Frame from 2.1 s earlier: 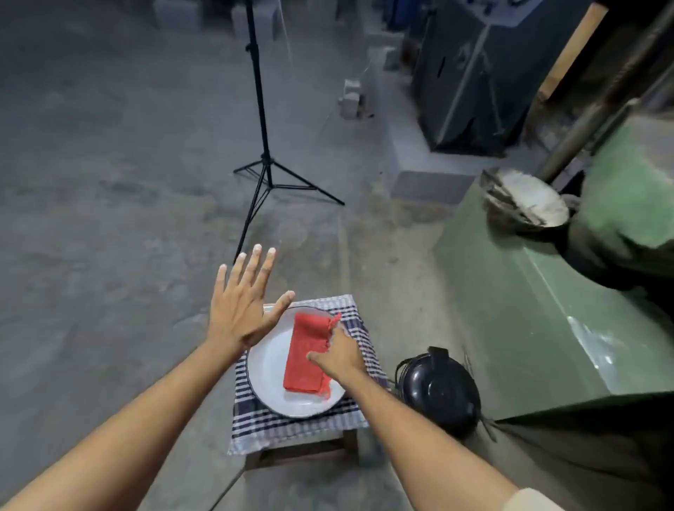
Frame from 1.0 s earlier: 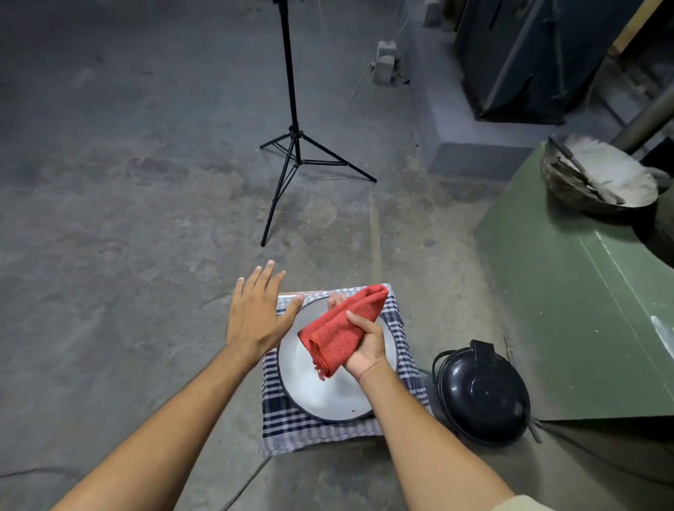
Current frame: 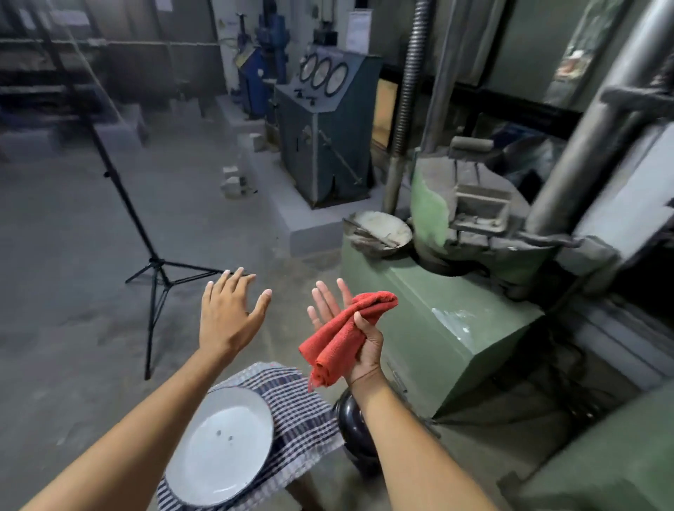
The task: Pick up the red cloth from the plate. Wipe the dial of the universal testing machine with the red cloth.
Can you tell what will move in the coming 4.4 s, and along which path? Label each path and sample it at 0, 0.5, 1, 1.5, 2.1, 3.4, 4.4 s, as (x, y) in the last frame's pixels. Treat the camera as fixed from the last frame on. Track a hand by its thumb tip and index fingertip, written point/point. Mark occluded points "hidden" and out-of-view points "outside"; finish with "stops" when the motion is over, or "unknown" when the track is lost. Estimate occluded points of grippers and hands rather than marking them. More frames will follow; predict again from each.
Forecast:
red cloth: (343, 337) outside outside hidden hidden hidden hidden
left hand: (275, 292)/(259, 278) (606, 307)/(570, 245) outside unknown
right hand: (346, 309)/(340, 286) outside unknown

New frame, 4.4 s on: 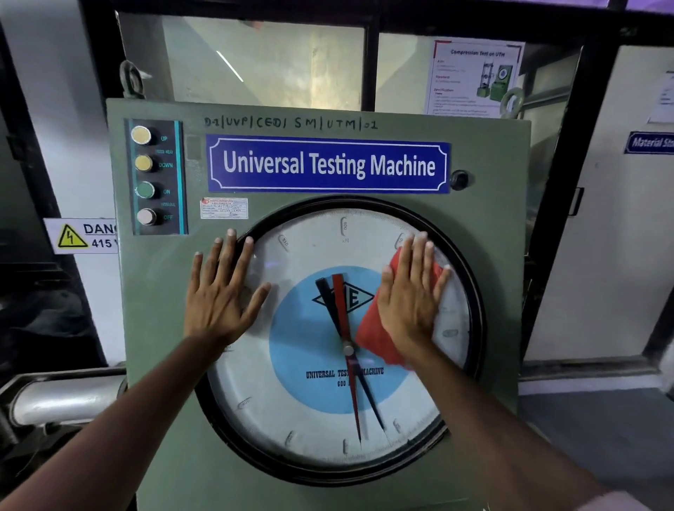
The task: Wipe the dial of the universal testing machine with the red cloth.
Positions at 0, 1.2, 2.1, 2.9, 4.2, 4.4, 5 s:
red cloth: (396, 308) (369, 277) (348, 256) (318, 253) (431, 362) (432, 289) (432, 315)
left hand: (262, 285)/(242, 239) (262, 284)/(242, 239) (261, 284)/(242, 240) (259, 282)/(244, 233) (285, 281)/(267, 236) stops
right hand: (391, 265)/(417, 239) (363, 251)/(371, 236) (303, 248)/(334, 208) (269, 262)/(283, 216) (400, 333)/(429, 309) (404, 268)/(435, 246) (401, 286)/(431, 264)

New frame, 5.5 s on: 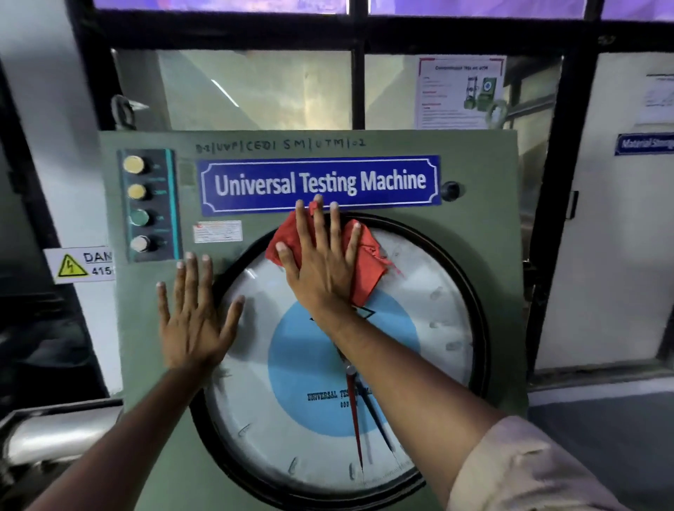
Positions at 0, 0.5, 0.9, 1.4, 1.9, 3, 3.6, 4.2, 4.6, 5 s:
red cloth: (330, 254) (368, 246) (296, 254) (359, 237) (458, 308) (349, 247) (365, 265) (398, 327) (341, 270) (436, 337)
left hand: (234, 299)/(195, 260) (235, 299)/(201, 261) (236, 299)/(198, 263) (267, 282)/(238, 238) (283, 273)/(249, 233) (265, 314)/(236, 275) (261, 322)/(231, 283) (265, 323)/(234, 284) (275, 306)/(248, 266) (277, 302)/(250, 264)
right hand: (285, 243)/(307, 204) (321, 239)/(335, 197) (240, 266)/(243, 228) (318, 235)/(326, 198) (441, 287)/(470, 266) (312, 224)/(328, 190) (331, 259)/(339, 221) (361, 313)/(364, 279) (303, 277)/(298, 237) (410, 319)/(427, 291)

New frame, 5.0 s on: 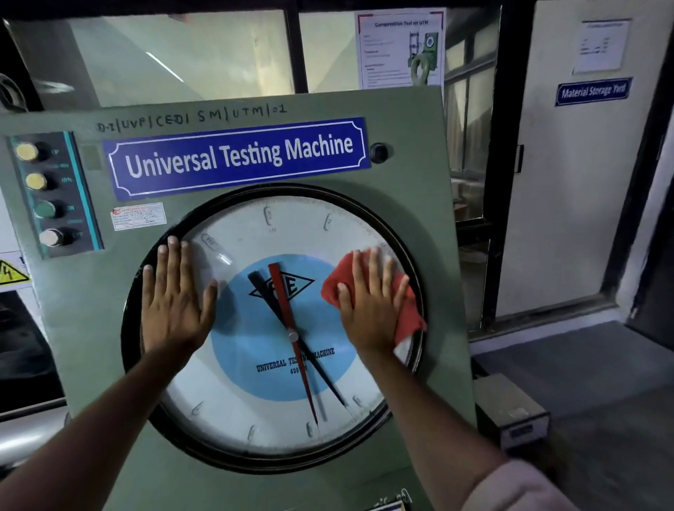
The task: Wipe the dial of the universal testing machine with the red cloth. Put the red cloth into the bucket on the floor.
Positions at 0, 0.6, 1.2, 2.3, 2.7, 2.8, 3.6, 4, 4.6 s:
red cloth: (373, 297) (359, 276) (239, 262) (257, 186) (169, 187) (103, 246) hidden hidden hidden
left hand: (209, 281)/(176, 247) (213, 284)/(179, 251) (185, 316)/(153, 282) (148, 250)/(111, 206) outside outside unknown
right hand: (347, 283)/(363, 255) (334, 257)/(355, 229) (202, 286)/(180, 248) (227, 157)/(245, 153) (105, 163)/(137, 146) (33, 218)/(72, 198) unknown

